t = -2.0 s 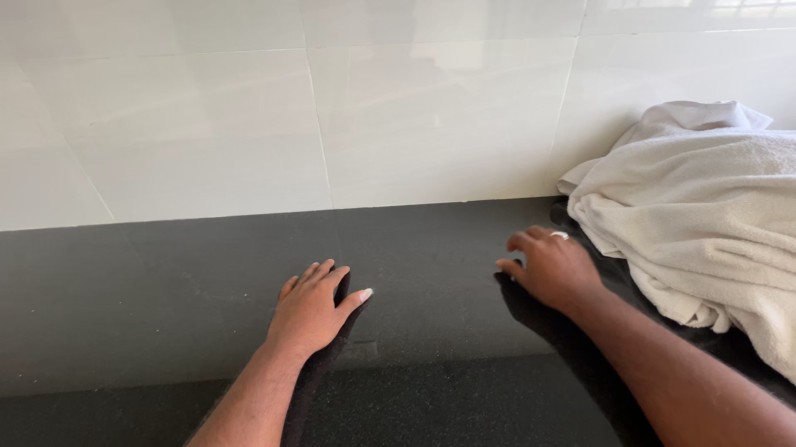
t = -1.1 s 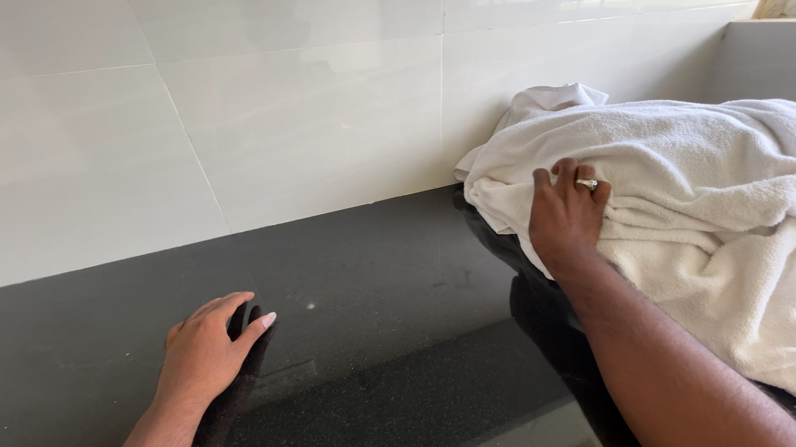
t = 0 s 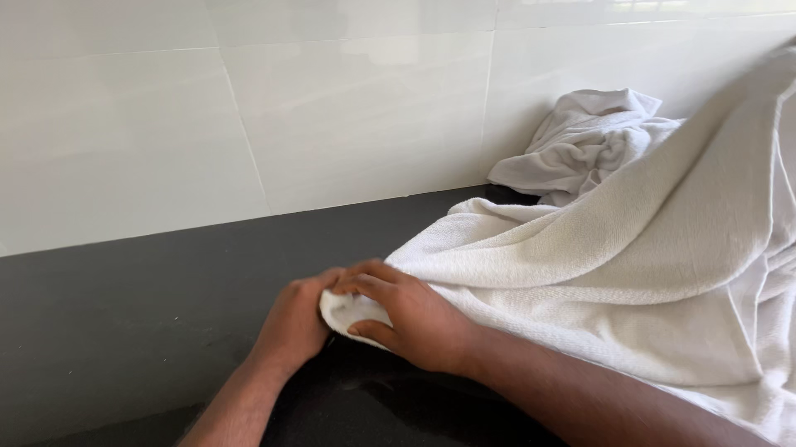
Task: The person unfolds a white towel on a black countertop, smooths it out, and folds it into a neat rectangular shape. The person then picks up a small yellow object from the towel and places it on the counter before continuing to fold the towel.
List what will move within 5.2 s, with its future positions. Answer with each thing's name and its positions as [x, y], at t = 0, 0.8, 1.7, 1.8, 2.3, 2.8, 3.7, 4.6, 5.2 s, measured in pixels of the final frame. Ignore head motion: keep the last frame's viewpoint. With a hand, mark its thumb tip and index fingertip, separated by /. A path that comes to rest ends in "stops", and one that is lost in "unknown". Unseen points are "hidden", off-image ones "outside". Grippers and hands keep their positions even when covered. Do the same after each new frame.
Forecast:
white towel with yellow tag: [609, 279] [360, 252] [269, 257] [269, 259] [281, 252] [279, 249] [259, 254] stops
left hand: [348, 304]/[357, 288] [163, 288]/[95, 269] [341, 303]/[362, 253] [334, 304]/[368, 260] [296, 300]/[316, 265] [339, 296]/[377, 268] [383, 340]/[398, 332] [417, 313]/[411, 302] [393, 289]/[388, 278]
right hand: [351, 336]/[339, 288] [436, 262]/[475, 201] [418, 262]/[421, 232] [419, 260]/[423, 233] [492, 211]/[495, 201] [473, 233]/[488, 209] [402, 284]/[395, 256] [420, 279]/[428, 258] [425, 280]/[424, 271]

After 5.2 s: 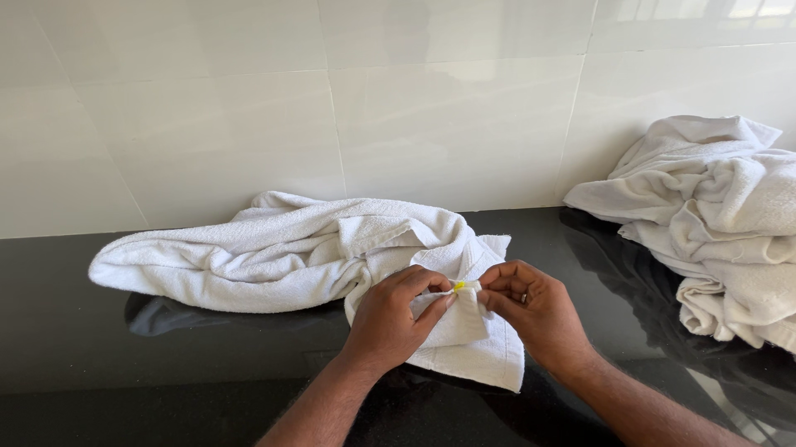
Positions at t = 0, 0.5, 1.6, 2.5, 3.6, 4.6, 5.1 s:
white towel with yellow tag: [330, 257] [329, 257] [328, 262] [317, 256] [397, 268] [367, 292] [372, 304]
left hand: [450, 302]/[445, 291] [461, 319]/[455, 276] [425, 265]/[423, 246] [381, 252]/[378, 232] [367, 233]/[359, 210] [245, 231]/[233, 221] [277, 282]/[260, 284]
right hand: [481, 297]/[480, 288] [478, 304]/[482, 280] [458, 298]/[463, 280] [433, 312]/[437, 265] [491, 266]/[541, 182] [445, 275]/[448, 262] [433, 312]/[436, 272]

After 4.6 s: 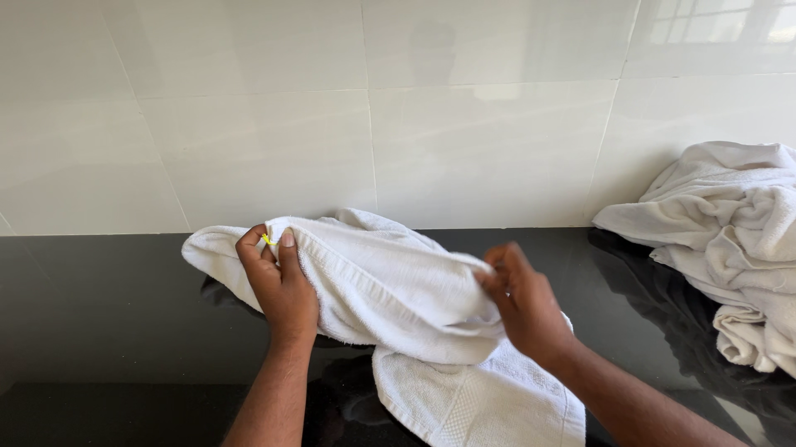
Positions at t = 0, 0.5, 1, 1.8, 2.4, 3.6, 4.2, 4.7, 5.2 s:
white towel with yellow tag: [398, 298] [398, 311] [425, 309] [424, 307] [438, 303] [418, 286] [415, 277] [417, 323] [410, 322]
left hand: [288, 235]/[277, 226] [308, 286]/[291, 286] [387, 269]/[383, 274] [220, 271]/[220, 271] [344, 254]/[347, 252] [222, 261]/[222, 257] [198, 270]/[194, 263] [112, 303]/[147, 285] [199, 304]/[189, 318]
right hand: [473, 285]/[476, 272] [459, 321]/[462, 282] [482, 296]/[481, 249] [480, 289]/[505, 222] [486, 285]/[488, 266] [573, 270]/[571, 253] [565, 313]/[560, 301] [589, 301]/[595, 295] [541, 348]/[559, 292]

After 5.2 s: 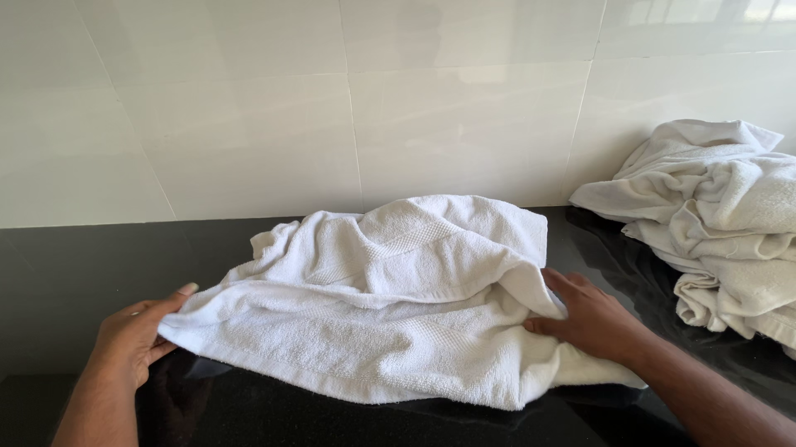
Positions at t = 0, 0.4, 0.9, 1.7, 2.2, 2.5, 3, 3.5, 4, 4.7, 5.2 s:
white towel with yellow tag: [398, 304] [379, 270] [401, 258] [398, 252] [411, 253] [404, 254] [419, 261] [419, 259] [420, 262] [424, 259] [434, 269]
left hand: [187, 294]/[179, 309] [219, 302]/[208, 285] [216, 295]/[203, 278] [184, 296]/[166, 292] [259, 301]/[236, 270] [306, 312]/[301, 282] [300, 311]/[304, 281] [284, 317]/[290, 286] [214, 299]/[214, 275] [193, 312]/[174, 317] [191, 301]/[173, 303]
right hand: [525, 324]/[542, 271] [504, 273]/[498, 238] [569, 223]/[557, 197] [593, 260]/[593, 244] [588, 272]/[589, 254] [598, 273]/[599, 247] [656, 333]/[631, 312] [600, 279]/[616, 261] [604, 260]/[617, 243] [650, 289]/[650, 281] [652, 353]/[655, 327]

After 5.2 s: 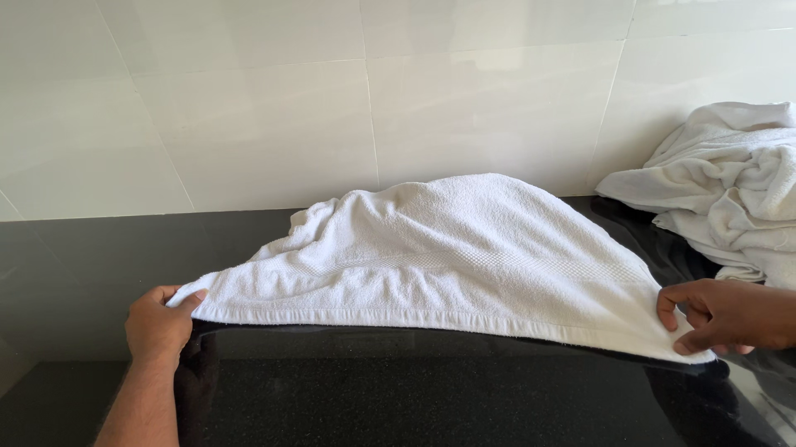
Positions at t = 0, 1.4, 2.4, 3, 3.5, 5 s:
white towel with yellow tag: [448, 263] [436, 260] [419, 302] [420, 300] [401, 302] [367, 273]
left hand: [203, 294]/[186, 295] [276, 283]/[230, 255] [285, 276]/[269, 313] [361, 286]/[338, 271] [343, 272]/[326, 262] [200, 269]/[187, 272]
right hand: [678, 351]/[680, 325] [582, 273]/[603, 217] [541, 232]/[540, 218] [482, 244]/[486, 251] [451, 265]/[459, 259] [650, 214]/[661, 201]

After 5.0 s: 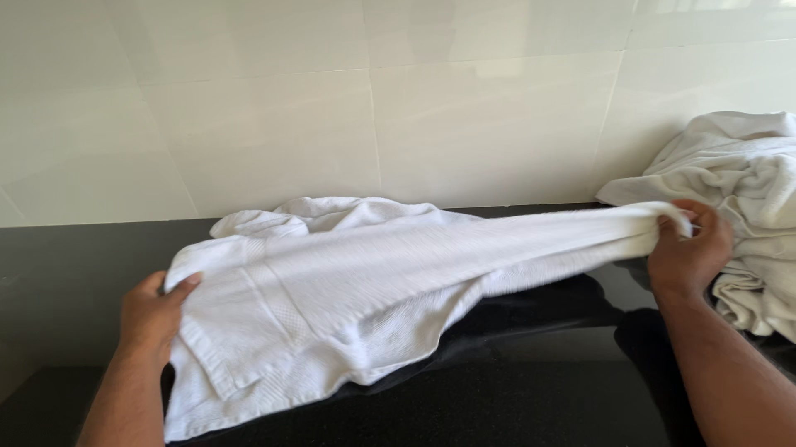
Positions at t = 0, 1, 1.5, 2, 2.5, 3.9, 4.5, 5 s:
white towel with yellow tag: [367, 279] [370, 290] [392, 304] [392, 301] [380, 312] [385, 309] stops
left hand: [201, 276]/[187, 279] [177, 330]/[137, 313] [169, 398]/[157, 373] [126, 390]/[126, 379] [58, 439]/[63, 427] [98, 392]/[99, 381] [119, 420]/[122, 426] [135, 401]/[68, 397]
right hand: [652, 219]/[662, 207] [658, 308]/[659, 282] [657, 313]/[659, 290] [659, 318]/[657, 302] [693, 356]/[702, 332] [689, 317]/[682, 313] [697, 347]/[692, 342] [669, 338]/[694, 311]

